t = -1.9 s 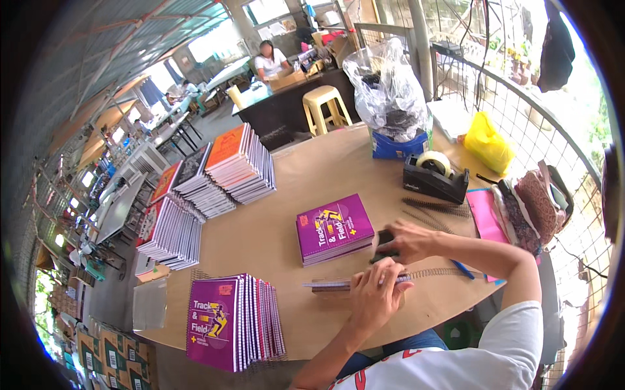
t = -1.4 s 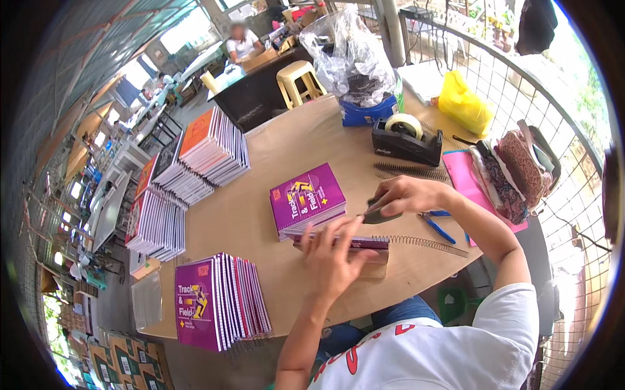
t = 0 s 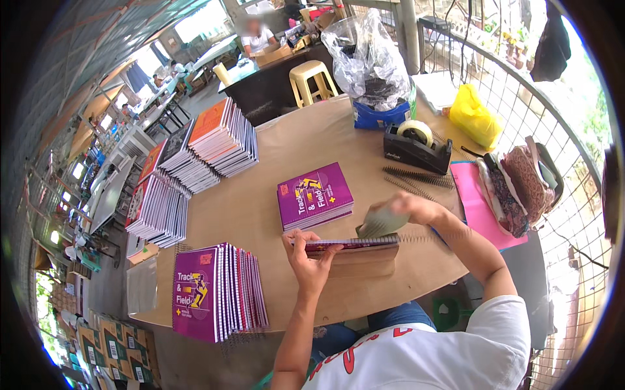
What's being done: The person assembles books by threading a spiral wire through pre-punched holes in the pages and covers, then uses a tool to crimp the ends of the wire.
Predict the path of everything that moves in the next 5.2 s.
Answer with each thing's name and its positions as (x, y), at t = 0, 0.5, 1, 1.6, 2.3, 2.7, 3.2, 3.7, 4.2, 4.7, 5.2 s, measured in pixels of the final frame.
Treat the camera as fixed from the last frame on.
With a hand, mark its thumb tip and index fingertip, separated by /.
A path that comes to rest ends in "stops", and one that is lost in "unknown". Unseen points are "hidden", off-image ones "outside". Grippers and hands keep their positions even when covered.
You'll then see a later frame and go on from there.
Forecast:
purple Track & Field notebook: (352, 247) (352, 244) (353, 241) (351, 244) (350, 241) (351, 239) (357, 236) (356, 237) (349, 235) (359, 234) (320, 239)
spiral binding wire: (410, 238) (394, 236) (378, 233) (361, 238) (355, 234) (357, 231) (360, 228) (348, 234) (341, 234) (216, 289) (216, 289)
dark green rubber pad: (382, 222) (357, 228) (338, 228) (325, 226) (366, 216) stops
blue-handled pliers: (438, 235) (438, 235) (438, 235) (438, 235) (438, 235) (439, 228) (262, 242) (248, 225) (314, 214) (431, 230) hidden
left hand: (347, 245)/(315, 240) (346, 244)/(314, 237) (344, 241)/(310, 232) (308, 244)/(296, 234) (306, 238)/(301, 235) (307, 234)/(302, 231) (315, 232)/(304, 218) (317, 230)/(295, 207) (313, 233)/(290, 211) (342, 235)/(324, 208) (311, 250)/(260, 244)
right hand: (379, 207)/(362, 220) (359, 222)/(357, 222) (344, 224)/(345, 218) (328, 214)/(321, 219) (406, 228)/(407, 201) (443, 231)/(449, 212) (333, 224)/(312, 211) (311, 221)/(308, 218) (348, 201)/(342, 184) (435, 225)/(439, 209) (323, 236)/(292, 222)

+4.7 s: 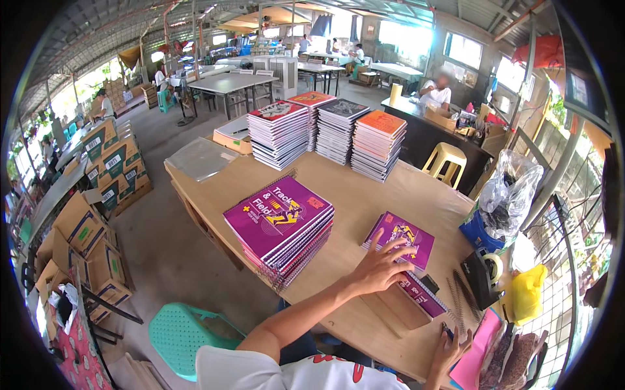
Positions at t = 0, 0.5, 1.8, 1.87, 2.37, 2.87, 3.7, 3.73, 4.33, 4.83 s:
purple Track & Field notebook: (417, 292) (397, 270) (285, 209) stops
purple Track & Field notebook: (401, 237) (401, 237) (401, 237) (401, 237) (401, 241) (423, 240) (388, 250) (391, 255) (398, 279) (384, 280)
brown slotted book stand: (398, 310) (398, 310) (398, 310) (398, 310) (390, 288) (408, 291) stops
left hand: (405, 282)/(417, 256) (382, 271)/(358, 234) (233, 204)/(227, 192) (226, 220)/(217, 202) (375, 234)/(364, 228) (416, 216)/(423, 203) (358, 250)/(359, 237) (358, 255)/(360, 241) (384, 286)/(368, 250) (430, 305)/(429, 291)
right hand: (446, 337)/(459, 328) (405, 270)/(399, 244) (341, 194)/(340, 196) (342, 212)/(346, 208) (395, 303)/(403, 282) (441, 233)/(451, 198) (403, 273)/(411, 266) (407, 282)/(417, 273) (450, 291)/(457, 287) (441, 302)/(443, 292)

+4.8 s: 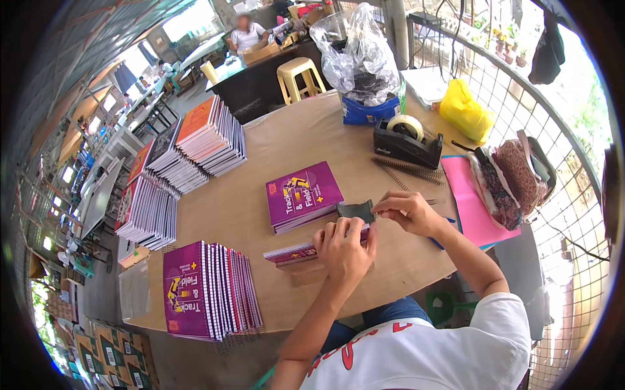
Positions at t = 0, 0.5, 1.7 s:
spiral binding wire: (408, 206) (400, 223) (409, 220)
left hand: (375, 229)/(361, 220) (352, 246)/(355, 240) (359, 241)/(353, 235)
right hand: (383, 215)/(374, 208) (381, 227)/(371, 224) (378, 239)/(376, 230)

